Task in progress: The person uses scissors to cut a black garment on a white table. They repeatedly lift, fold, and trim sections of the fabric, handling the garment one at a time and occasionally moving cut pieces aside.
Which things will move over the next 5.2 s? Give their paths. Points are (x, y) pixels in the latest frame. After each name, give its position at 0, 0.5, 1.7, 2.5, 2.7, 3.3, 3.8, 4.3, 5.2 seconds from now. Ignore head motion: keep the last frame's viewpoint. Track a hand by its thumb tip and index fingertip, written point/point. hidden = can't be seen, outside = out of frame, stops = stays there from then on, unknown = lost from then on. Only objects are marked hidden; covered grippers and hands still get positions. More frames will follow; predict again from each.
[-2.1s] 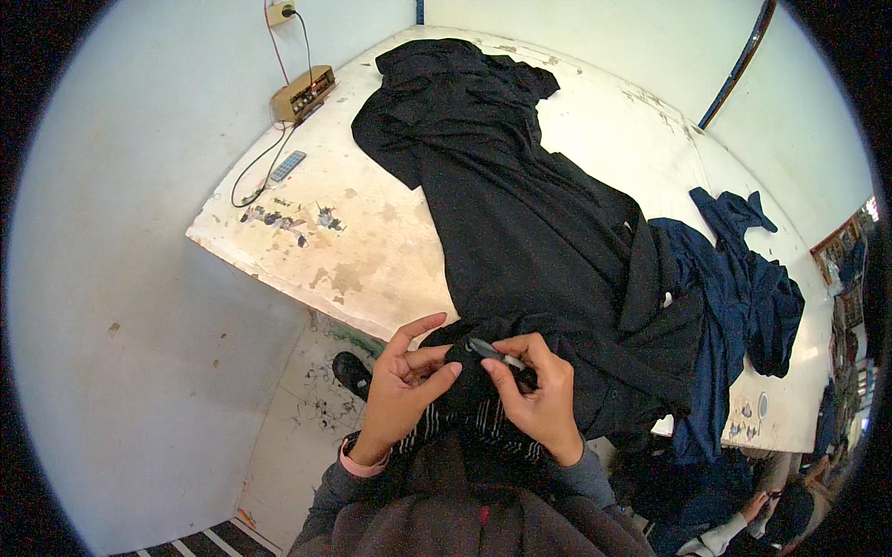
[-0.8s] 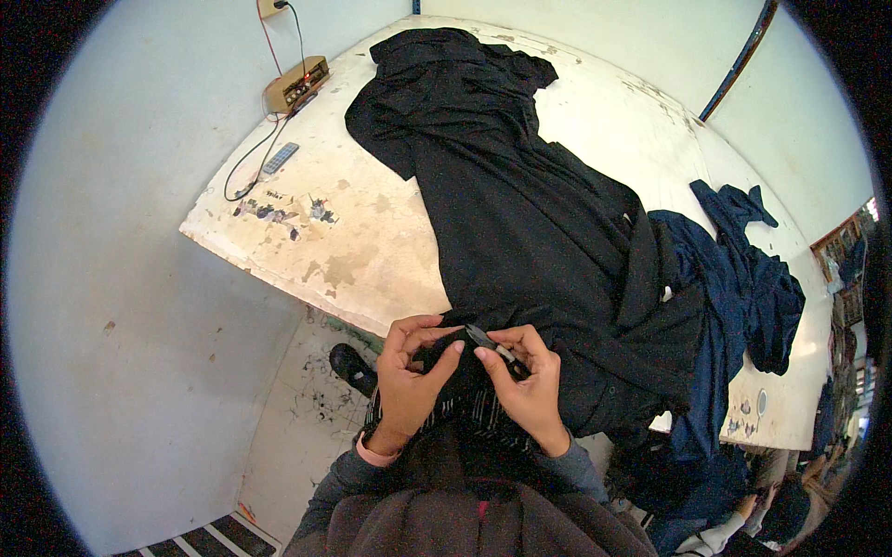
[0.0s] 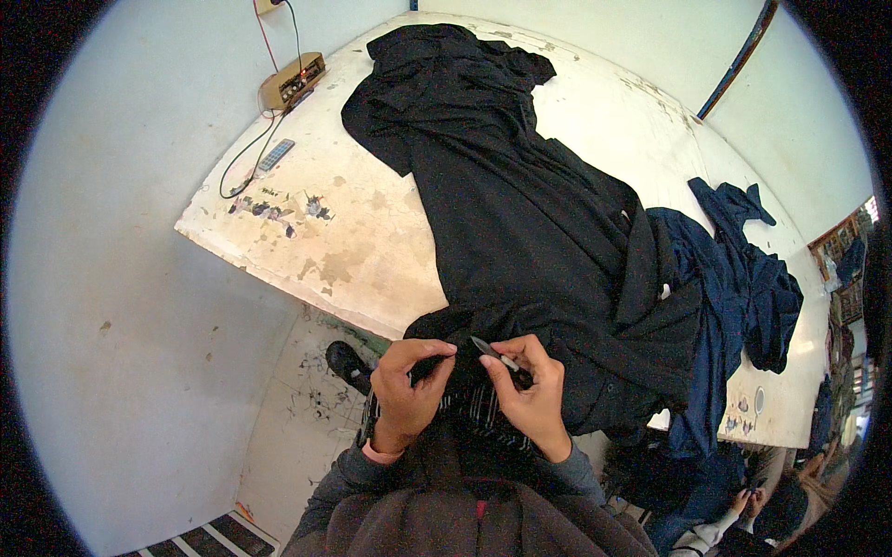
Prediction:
small black thread snips: (499, 358) (504, 361) (499, 360) (508, 371) (515, 372) (521, 371) (512, 390) (505, 393) (517, 375)
left hand: (450, 352)/(428, 343) (457, 366)/(447, 368) (466, 361)/(448, 321) (459, 369)/(460, 361) (464, 381)/(467, 378) (438, 356)/(426, 338) (459, 377)/(427, 349) (461, 390)/(450, 378) (441, 367)/(416, 331)
right hand: (486, 357)/(496, 348) (494, 363)/(503, 356) (486, 363)/(495, 353) (489, 372)/(499, 360) (488, 370)/(497, 355) (492, 365)/(509, 350) (491, 397)/(507, 377) (483, 396)/(497, 383) (489, 381)/(515, 365)

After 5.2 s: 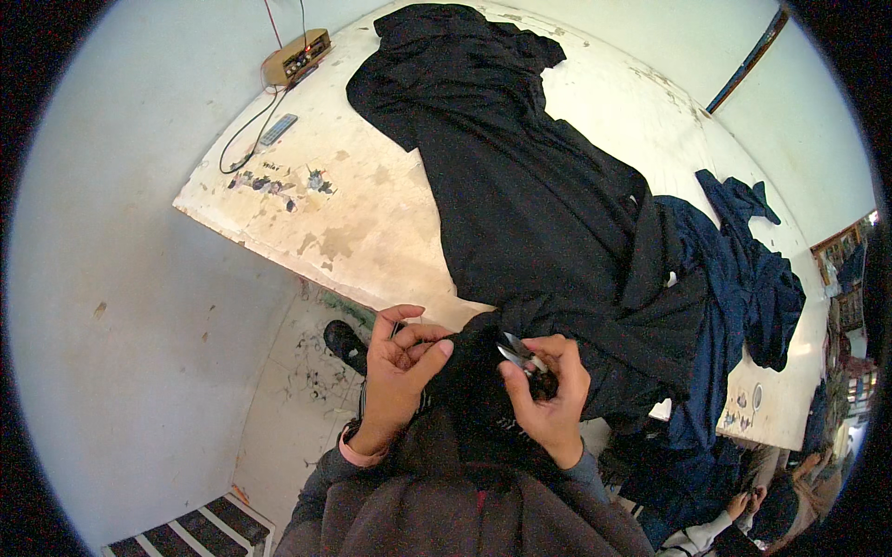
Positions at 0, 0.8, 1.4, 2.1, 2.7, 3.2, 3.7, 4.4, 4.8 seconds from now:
small black thread snips: (523, 356) (534, 356) (498, 362) (510, 355) (590, 350) (539, 340) (523, 361) (527, 362) (539, 364)
left hand: (444, 346)/(419, 309) (444, 340)/(455, 322) (447, 348)/(455, 330) (457, 359)/(468, 333) (468, 362)/(494, 341) (485, 367)/(514, 341) (483, 370)/(496, 335) (481, 377)/(498, 345) (478, 375)/(497, 354)
right hand: (494, 363)/(521, 347) (515, 341)/(517, 343) (480, 369)/(496, 351) (493, 358)/(506, 343) (553, 352)/(553, 336) (518, 332)/(534, 312) (515, 370)/(531, 347) (519, 367)/(534, 347) (526, 370)/(540, 352)

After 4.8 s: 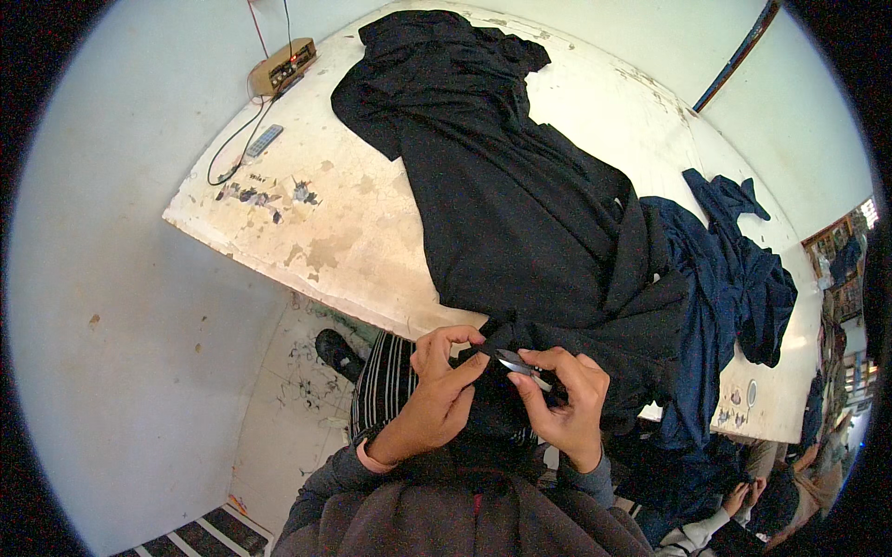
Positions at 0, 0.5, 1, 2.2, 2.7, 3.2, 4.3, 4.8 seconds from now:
small black thread snips: (523, 370) (520, 374) (513, 363) (501, 342) (450, 378) (445, 410) (468, 412) (453, 407)
left hand: (464, 382)/(481, 361) (475, 397)/(498, 341) (483, 401)/(489, 333) (411, 378)/(407, 358) (435, 394)/(419, 388) (418, 370)/(418, 366) (439, 405)/(438, 389) (420, 405)/(425, 390)
right hand: (511, 376)/(524, 358) (507, 380)/(520, 357) (504, 367)/(514, 351) (476, 351)/(476, 340) (445, 382)/(438, 357) (438, 407)/(423, 383) (462, 417)/(443, 408) (454, 414)/(445, 385)

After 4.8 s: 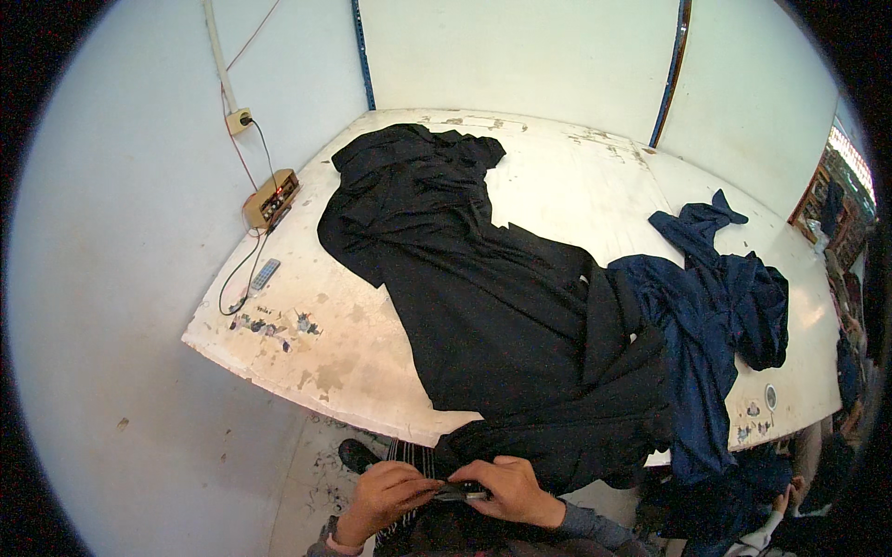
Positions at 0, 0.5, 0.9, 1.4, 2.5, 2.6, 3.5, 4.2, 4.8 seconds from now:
small black thread snips: (463, 493) (466, 478) (609, 260) (507, 531) (512, 405) (520, 406) (540, 415) (592, 366) (630, 323)
black long-sleeved garment: (527, 348) (531, 348) (532, 339) (472, 384) (455, 407) (462, 406) (480, 395) (594, 320) (561, 343)
left hand: (432, 495)/(434, 482) (433, 483)/(429, 472) (463, 503)/(462, 467) (409, 439)/(408, 407) (404, 452)/(407, 427) (407, 453)/(412, 429) (447, 472)/(443, 434) (393, 441)/(383, 399) (365, 433)/(358, 407)
right hand: (466, 499)/(452, 475) (452, 495)/(443, 477) (592, 267)/(608, 267) (499, 543)/(475, 534) (498, 399)/(478, 382) (502, 404)/(481, 385) (530, 386)/(512, 366) (668, 152)/(676, 114) (599, 335)/(618, 280)

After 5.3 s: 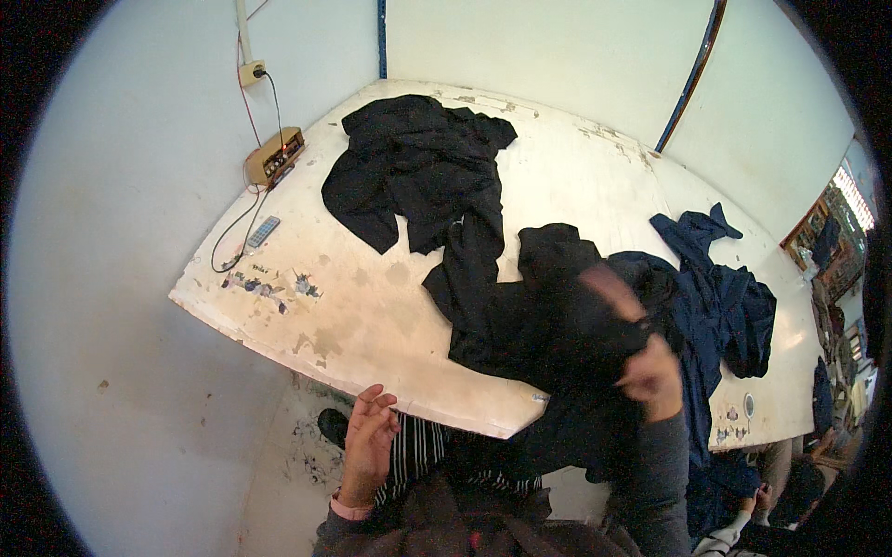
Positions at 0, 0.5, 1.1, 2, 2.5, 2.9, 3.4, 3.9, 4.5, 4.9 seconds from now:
small black thread snips: (595, 283) (554, 255) (577, 336) (581, 331) (495, 406) (482, 413) (481, 419) (495, 405) (527, 425) (465, 423)
black long-sleeved garment: (571, 327) (594, 316) (578, 309) (586, 302) (583, 325) (584, 330) (584, 328) (583, 324) (582, 324) (576, 327)
left hand: (384, 411)/(379, 384) (370, 416)/(362, 392) (324, 344)/(300, 326) (346, 348)/(329, 338) (425, 411)/(419, 391) (434, 422)/(434, 404) (431, 431)/(430, 420) (422, 416)/(409, 410) (425, 415)/(409, 418) (428, 420)/(413, 420)
right hand: (651, 360)/(613, 287) (592, 240)/(568, 223) (570, 336)/(563, 332) (569, 329)/(559, 311) (475, 414)/(486, 392) (462, 422)/(472, 403) (466, 426)/(474, 406) (472, 414)/(482, 395) (479, 420)/(487, 410) (453, 432)/(466, 414)

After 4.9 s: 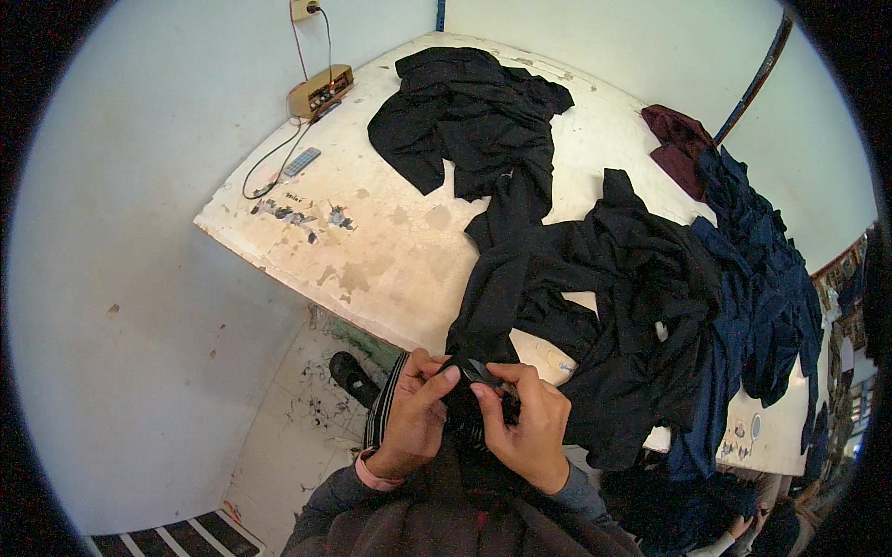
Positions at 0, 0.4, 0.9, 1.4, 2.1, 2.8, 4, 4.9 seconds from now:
small black thread snips: (491, 380) (485, 381) (534, 365) (533, 380) (503, 402) (491, 405) (498, 406) (514, 380)
left hand: (451, 371)/(435, 369) (458, 381)/(443, 380) (436, 414)/(375, 385) (441, 391)/(430, 393) (464, 398)/(452, 405) (460, 398)/(456, 404) (466, 388)/(442, 358) (458, 383)/(455, 367)
right hand: (476, 388)/(494, 371) (478, 385)/(493, 369) (499, 370)/(506, 355) (506, 380)/(526, 352) (478, 404)/(489, 386) (480, 413)/(492, 391) (486, 415)/(500, 394) (499, 386)/(515, 365)

